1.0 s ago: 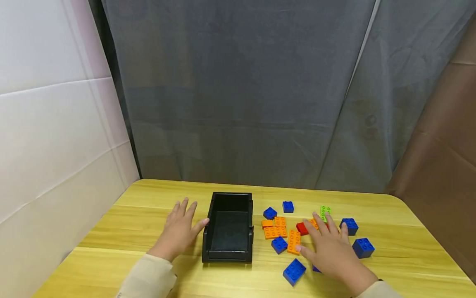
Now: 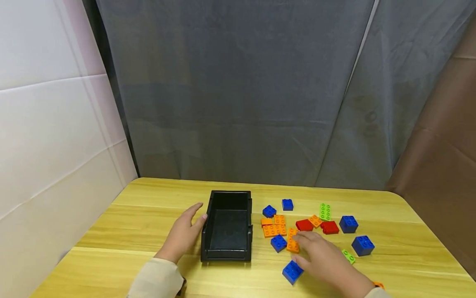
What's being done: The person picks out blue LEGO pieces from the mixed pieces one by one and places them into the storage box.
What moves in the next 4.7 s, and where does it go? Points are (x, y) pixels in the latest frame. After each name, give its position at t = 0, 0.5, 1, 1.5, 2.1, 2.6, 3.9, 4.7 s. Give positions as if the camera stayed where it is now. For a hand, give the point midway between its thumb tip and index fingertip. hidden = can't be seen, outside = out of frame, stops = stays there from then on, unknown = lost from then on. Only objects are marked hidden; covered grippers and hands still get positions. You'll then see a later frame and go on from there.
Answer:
blue rectangular LEGO brick: (293, 272) (293, 272) (293, 271) (293, 272) (293, 273) (292, 272) (277, 257) (252, 242)
right hand: (280, 249) (278, 256) (279, 266) (279, 272) (280, 274) (279, 274) (264, 258) (239, 242)

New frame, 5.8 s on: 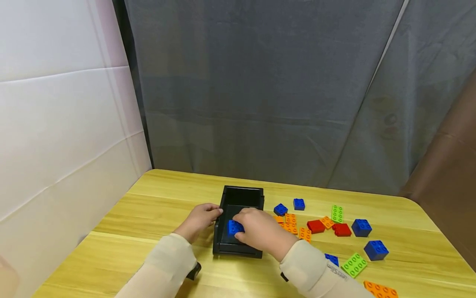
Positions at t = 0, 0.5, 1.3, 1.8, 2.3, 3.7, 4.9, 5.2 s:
blue rectangular LEGO brick: (237, 228) (234, 230) (229, 235) (228, 235) stops
right hand: (224, 228) (222, 230) (218, 235) (217, 237) (217, 237) (214, 238) (216, 221) (222, 217)

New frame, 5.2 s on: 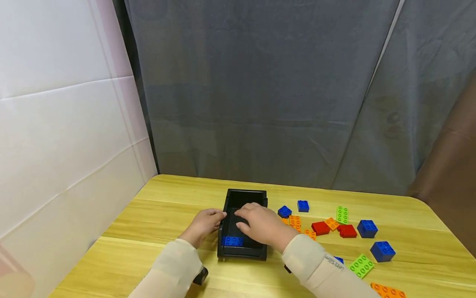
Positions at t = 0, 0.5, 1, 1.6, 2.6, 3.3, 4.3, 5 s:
right hand: (226, 219) (237, 217) (248, 219) (257, 224) (275, 235) (279, 243) stops

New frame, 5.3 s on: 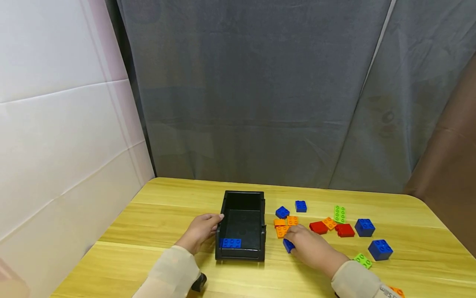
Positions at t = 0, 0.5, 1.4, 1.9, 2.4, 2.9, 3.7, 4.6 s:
blue square LEGO brick: (289, 245) (289, 245) (289, 243) (283, 243) (275, 241) (268, 240) (252, 242) (247, 238)
right hand: (278, 245) (278, 245) (275, 243) (270, 243) (263, 243) (255, 241) (238, 243) (235, 238)

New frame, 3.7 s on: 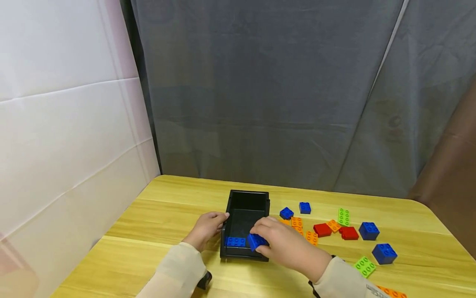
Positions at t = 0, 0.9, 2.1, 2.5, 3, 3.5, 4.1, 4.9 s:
blue square LEGO brick: (257, 241) (252, 237) (251, 237) (251, 239) (250, 240) (248, 241) stops

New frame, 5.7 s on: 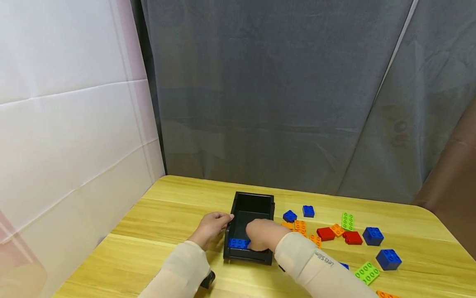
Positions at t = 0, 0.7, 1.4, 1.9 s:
right hand: (241, 245) (243, 245) (238, 241) (242, 220)

